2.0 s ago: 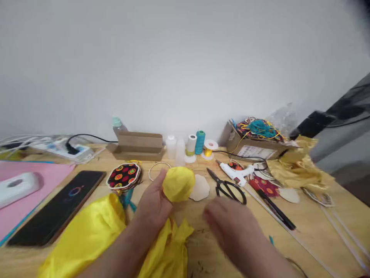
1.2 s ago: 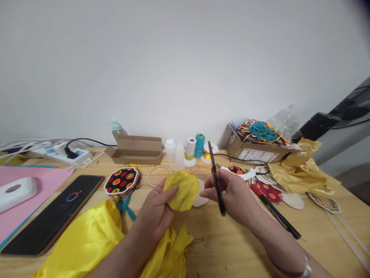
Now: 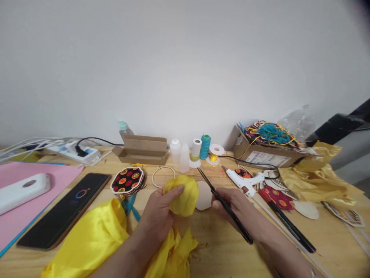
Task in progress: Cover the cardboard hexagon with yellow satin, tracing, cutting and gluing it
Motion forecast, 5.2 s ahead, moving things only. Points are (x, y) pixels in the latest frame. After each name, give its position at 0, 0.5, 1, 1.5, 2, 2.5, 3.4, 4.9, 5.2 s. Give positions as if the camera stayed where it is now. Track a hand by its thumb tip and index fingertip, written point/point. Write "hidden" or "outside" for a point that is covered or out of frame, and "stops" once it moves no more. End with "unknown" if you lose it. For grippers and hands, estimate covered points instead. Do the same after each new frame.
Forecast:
right hand: (205, 205)/(217, 210) (206, 205)/(223, 220) (204, 210)/(223, 222) (205, 208)/(224, 220) (206, 210)/(224, 220) (202, 214)/(224, 221) (202, 215)/(226, 218) (206, 214)/(219, 224) (208, 213)/(220, 227)

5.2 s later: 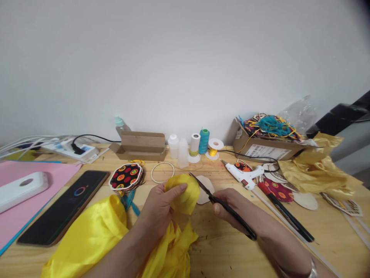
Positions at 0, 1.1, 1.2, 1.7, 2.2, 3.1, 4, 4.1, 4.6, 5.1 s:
small yellow satin cutout: (183, 194) (183, 192) (183, 192) (181, 190) (181, 190) (182, 191) (186, 196) (190, 201) (200, 217) (196, 195)
black scissors: (222, 204) (224, 202) (225, 202) (225, 203) (223, 201) (226, 203) (229, 185) (230, 183) (225, 188) (229, 180)
left hand: (191, 184)/(189, 183) (186, 180)/(188, 181) (185, 180)/(186, 180) (182, 180)/(183, 178) (183, 179)/(185, 178) (185, 180)/(185, 180) (189, 184)/(190, 182) (193, 188)/(195, 188) (208, 209)/(210, 208) (193, 185)/(193, 186)
right hand: (207, 207)/(219, 220) (210, 209)/(230, 211) (210, 209)/(230, 211) (207, 213)/(231, 212) (206, 209)/(229, 210) (208, 207)/(224, 215) (211, 188)/(225, 197) (209, 193)/(224, 192) (206, 201)/(216, 196) (209, 189)/(220, 187)

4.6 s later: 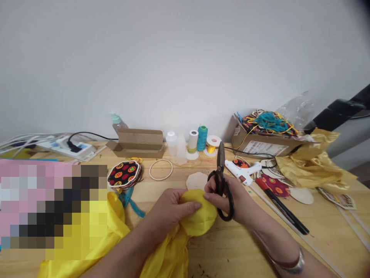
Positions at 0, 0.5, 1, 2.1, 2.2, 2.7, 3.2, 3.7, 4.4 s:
small yellow satin cutout: (198, 212) (193, 191) (200, 204) (193, 191) (184, 182) (174, 177) (174, 177) (186, 187) (225, 179)
black scissors: (221, 184) (226, 176) (223, 183) (224, 176) (222, 175) (236, 200) (259, 217) (263, 223) (263, 223)
large yellow satin cloth: (106, 236) (106, 236) (106, 236) (106, 236) (106, 236) (106, 236) (106, 236) (106, 236) (110, 242)
left hand: (205, 204)/(207, 204) (191, 182)/(191, 182) (193, 186)/(202, 195) (191, 182)/(194, 177) (183, 177)/(185, 173) (174, 173)/(172, 169) (173, 173)/(172, 169) (183, 180)/(185, 177) (193, 192)/(192, 204)
right hand: (204, 197)/(214, 192) (207, 185)/(218, 183) (205, 196)/(218, 190) (206, 182)/(217, 181) (206, 181)/(217, 181) (240, 206)/(241, 209) (264, 223)/(265, 223) (199, 202)/(204, 177) (221, 172)/(221, 172)

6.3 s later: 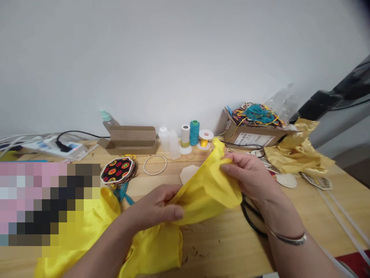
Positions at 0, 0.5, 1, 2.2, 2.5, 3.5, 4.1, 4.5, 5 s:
small yellow satin cutout: (223, 185) (239, 205) (221, 237) (194, 167) (194, 166) (192, 156) stops
large yellow satin cloth: (145, 241) (139, 250) (137, 247) (129, 234) (129, 231) (128, 230) (128, 234) (111, 242) (112, 237)
cardboard hexagon: (189, 175) (189, 175) (189, 175) (189, 175) (189, 175) (189, 175) (192, 170) (199, 227) (200, 228)
left hand: (188, 206)/(191, 195) (165, 205)/(168, 220) (162, 193)/(156, 208) (191, 244)/(189, 250) (191, 242)/(192, 244) (189, 243)/(194, 240) (189, 249)/(195, 240) (160, 218)/(167, 211) (161, 195)/(163, 195)
right hand: (219, 167)/(220, 168) (228, 182)/(226, 189) (219, 213)/(216, 219) (199, 173)/(199, 170) (197, 176)/(194, 177) (200, 158)/(199, 157) (189, 178)/(198, 162) (204, 252)/(202, 202) (204, 254)/(198, 211)

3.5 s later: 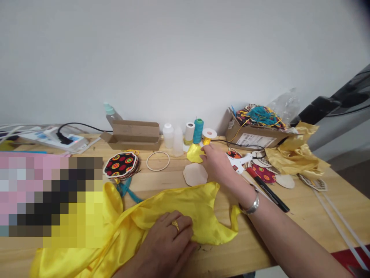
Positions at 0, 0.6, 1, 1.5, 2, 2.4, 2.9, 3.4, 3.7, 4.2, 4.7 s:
large yellow satin cloth: (132, 224) (133, 230) (120, 235) (117, 232) (114, 227) (127, 224) (129, 228) (131, 228) (133, 225) (137, 223) (143, 218)
cardboard hexagon: (195, 175) (196, 166) (205, 221) (205, 222) (200, 191) (199, 195) (198, 204) (196, 203) (227, 186) (203, 204) (203, 205)
left hand: (194, 237)/(197, 234) (193, 243)/(199, 234) (166, 212)/(174, 205) (165, 190)/(166, 191) (175, 190)/(175, 180) (164, 219)/(176, 217) (173, 219)/(185, 206) (177, 213)/(182, 192) (182, 217)/(182, 191) (182, 219)/(183, 192) (196, 221)/(198, 186)
right hand: (203, 156)/(202, 155) (193, 174)/(202, 160) (210, 245)/(207, 198) (209, 247)/(204, 206) (213, 202)/(208, 192) (225, 210)/(222, 217) (210, 219)/(211, 209) (196, 217)/(202, 190) (220, 195)/(236, 177) (199, 221)/(218, 193) (222, 226)/(219, 215)

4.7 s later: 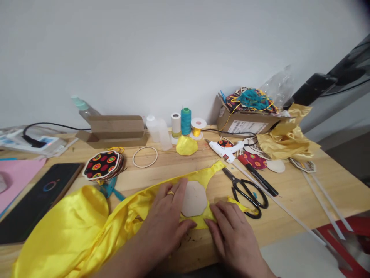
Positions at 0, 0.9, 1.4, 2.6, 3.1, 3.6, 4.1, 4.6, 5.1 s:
large yellow satin cloth: (121, 224) (127, 223) (130, 220) (116, 224) stops
cardboard hexagon: (193, 198) (193, 197) (194, 197) (187, 196) (185, 196) (183, 194) (183, 194) (186, 196) (187, 196)
black marker with red end: (259, 177) (259, 177) (259, 177) (255, 173) (257, 167) (189, 206) (185, 213) (224, 180) (209, 177)
left hand: (187, 215)/(188, 180) (188, 210)/(186, 180) (190, 208)/(187, 180) (182, 216)/(182, 184) (178, 210)/(181, 186) (195, 209)/(197, 200) (186, 204)/(191, 205) (175, 212)/(191, 203) (181, 210)/(193, 201)
right hand: (211, 218)/(209, 207) (214, 223)/(207, 218) (211, 224)/(204, 224) (260, 177)/(264, 172) (262, 174)/(262, 176) (199, 220)/(192, 218) (191, 241)/(179, 236) (221, 181)/(219, 175) (206, 175)/(205, 176)

